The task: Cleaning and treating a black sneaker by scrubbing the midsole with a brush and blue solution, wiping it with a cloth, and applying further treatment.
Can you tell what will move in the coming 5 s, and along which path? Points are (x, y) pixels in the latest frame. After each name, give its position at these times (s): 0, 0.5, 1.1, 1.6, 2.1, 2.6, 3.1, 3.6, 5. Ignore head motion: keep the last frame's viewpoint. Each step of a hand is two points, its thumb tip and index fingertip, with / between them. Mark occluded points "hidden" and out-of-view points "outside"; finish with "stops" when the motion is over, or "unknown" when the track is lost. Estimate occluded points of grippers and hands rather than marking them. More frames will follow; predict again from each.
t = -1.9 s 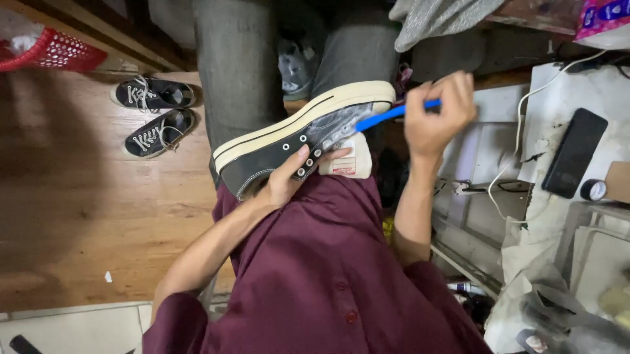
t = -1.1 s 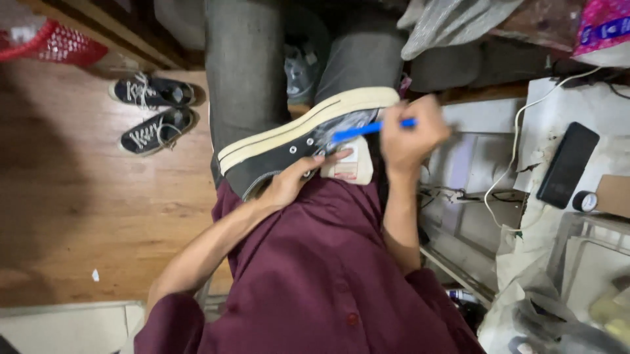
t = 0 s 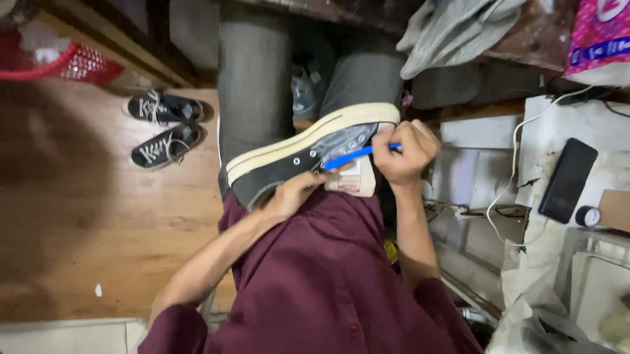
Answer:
blue toothbrush: (360, 154) (387, 131) (375, 136) (388, 133) (366, 134) (388, 117) (369, 139) (375, 135) (384, 118)
left hand: (338, 180)/(336, 176) (324, 166)/(347, 150) (308, 135)/(338, 128) (310, 143)/(346, 137) (311, 142)/(347, 137) (327, 165)/(350, 152) (317, 144)/(346, 133) (315, 142)/(346, 134) (304, 136)/(342, 129)
right hand: (395, 123)/(395, 152) (424, 104)/(421, 127) (409, 100)/(410, 128) (421, 99)/(420, 121) (402, 106)/(404, 129) (420, 99)/(425, 117) (404, 104)/(401, 129) (415, 104)/(411, 128) (416, 89)/(421, 111)

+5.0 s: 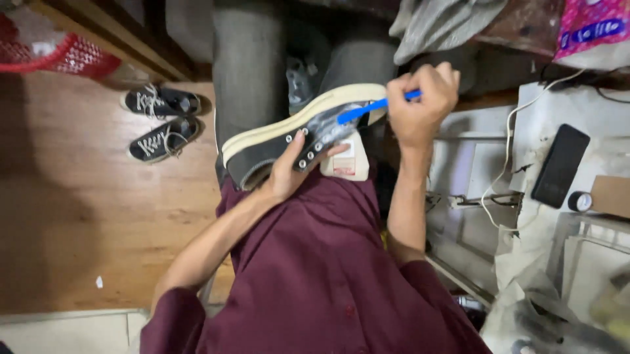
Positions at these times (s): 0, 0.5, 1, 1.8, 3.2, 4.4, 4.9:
black sneaker with cream sole, unlaced: (303, 134) (307, 136) (303, 134) (298, 140) (295, 145) stops
blue toothbrush: (378, 105) (379, 118) (372, 118) outside hidden hidden outside
left hand: (300, 123)/(337, 117) (305, 130)/(338, 124) (304, 128)/(339, 121) (300, 126)/(333, 123) (297, 134)/(334, 124) stops
right hand: (409, 76)/(414, 97) (418, 84)/(418, 104) (404, 92)/(406, 119) outside outside outside outside

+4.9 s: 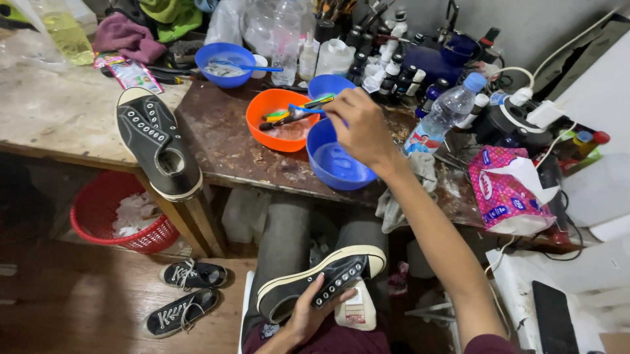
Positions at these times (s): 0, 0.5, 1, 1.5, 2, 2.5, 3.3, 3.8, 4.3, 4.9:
black sneaker with cream sole, unlaced: (321, 282) (332, 280) (340, 272) (326, 268) (329, 271) (330, 256) (336, 270) (320, 280) (317, 269) (322, 244)
blue toothbrush: (315, 111) (362, 164) (362, 164) hidden hidden hidden hidden hidden hidden hidden
grey cloth: (406, 195) (406, 195) (419, 187) (344, 259) (337, 272) (430, 262) (346, 289) (391, 317) (332, 267) (417, 265)
left hand: (323, 272)/(348, 269) (326, 276)/(351, 277) (328, 278)/(352, 282) (321, 281)/(341, 280) (317, 305)/(336, 295) (333, 284)/(341, 285) (325, 297)/(348, 297) (301, 302)/(321, 306) (318, 311)/(329, 305) (314, 266)/(345, 271)
right hand: (328, 111)/(325, 111) (379, 156)/(380, 133) (424, 194)/(433, 180) (341, 285)/(341, 257) (333, 282)/(343, 282) (407, 322)/(398, 314) (353, 302)/(357, 298) (382, 334)/(400, 324) (335, 303)/(334, 278) (440, 292)/(463, 281)

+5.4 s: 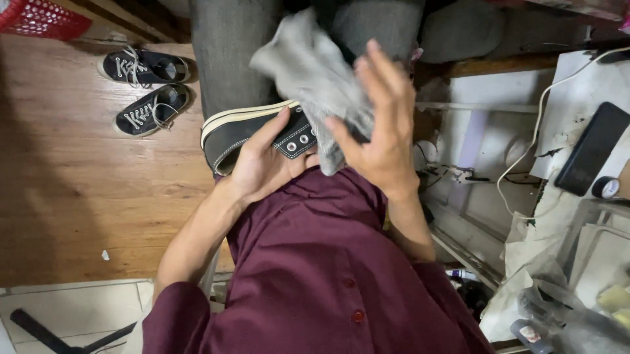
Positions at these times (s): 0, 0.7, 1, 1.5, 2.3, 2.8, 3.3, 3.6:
black sneaker with cream sole, unlaced: (290, 133) (290, 137) (291, 127) (308, 129) (308, 129) (308, 123) stops
grey cloth: (315, 84) (306, 92) (325, 87) (400, 100) (537, 145) (321, 137) (323, 133) (326, 132)
left hand: (289, 111)/(334, 109) (272, 117)/(305, 116) (203, 152)/(303, 174) (302, 212)/(387, 117) (324, 148)/(340, 116) (308, 107)/(301, 121) (306, 110)/(302, 124) (314, 116)/(304, 123)
right hand: (330, 122)/(363, 71) (348, 114)/(320, 99) (362, 116)/(342, 93) (399, 176)/(443, 111) (547, 188)/(599, 166) (347, 107)/(333, 86) (337, 137)/(337, 105) (345, 157)/(340, 112)

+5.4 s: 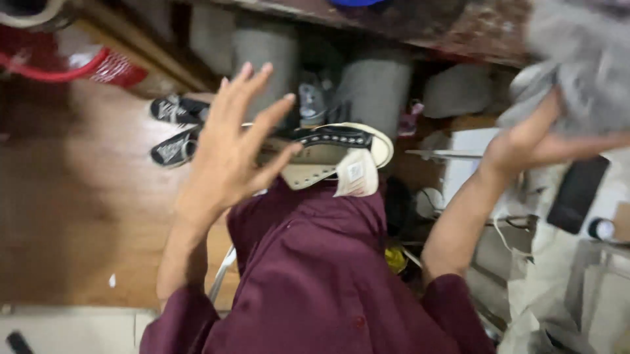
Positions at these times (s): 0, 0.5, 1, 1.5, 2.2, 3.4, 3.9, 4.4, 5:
black sneaker with cream sole, unlaced: (320, 154) (305, 155) (311, 153) (309, 157) (302, 164) (297, 159) stops
grey cloth: (576, 69) (487, 3) stops
green and black insole: (310, 154) (310, 154) (268, 156) (274, 160) (405, 165) (303, 161) (353, 131) (375, 167) (340, 152)
left hand: (299, 148)/(289, 103) (259, 149)/(243, 127) (252, 138)/(242, 140) (254, 144)/(240, 145) (264, 143)/(256, 141) (284, 134)/(269, 133) (266, 113)/(171, 68) (340, 252)/(331, 138) (338, 191)/(320, 96)
right hand: (550, 93)/(628, 127) (289, 184)/(290, 184) (262, 174)/(270, 144) (266, 173)/(267, 154) (434, 169)/(457, 144) (358, 238)/(349, 187) (360, 194)/(394, 165) (364, 184)/(398, 177) (339, 199)/(377, 157)

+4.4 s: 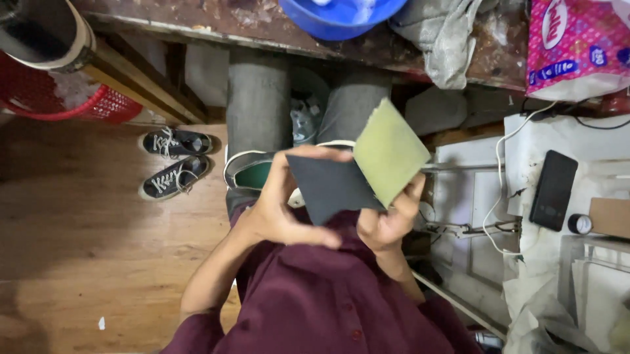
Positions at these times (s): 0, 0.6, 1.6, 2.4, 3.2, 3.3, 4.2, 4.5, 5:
green and black insole: (362, 172) (331, 162) (374, 164) (368, 183) (373, 165) (375, 164) (431, 124) (326, 161) (277, 152)
left hand: (337, 251)/(322, 150) (331, 196)/(310, 114) (318, 194)/(299, 141) (317, 234)/(319, 160) (326, 182)/(317, 129) (330, 183)/(320, 129) (358, 144)/(377, 128) (251, 169)/(293, 151) (217, 173)/(242, 146)
right hand: (354, 191)/(384, 182) (332, 206)/(363, 165) (371, 193)/(426, 153) (358, 190)/(375, 132) (385, 186)/(459, 112) (393, 186)/(463, 113) (476, 136)/(479, 126) (364, 181)/(357, 170) (331, 162)/(320, 159)

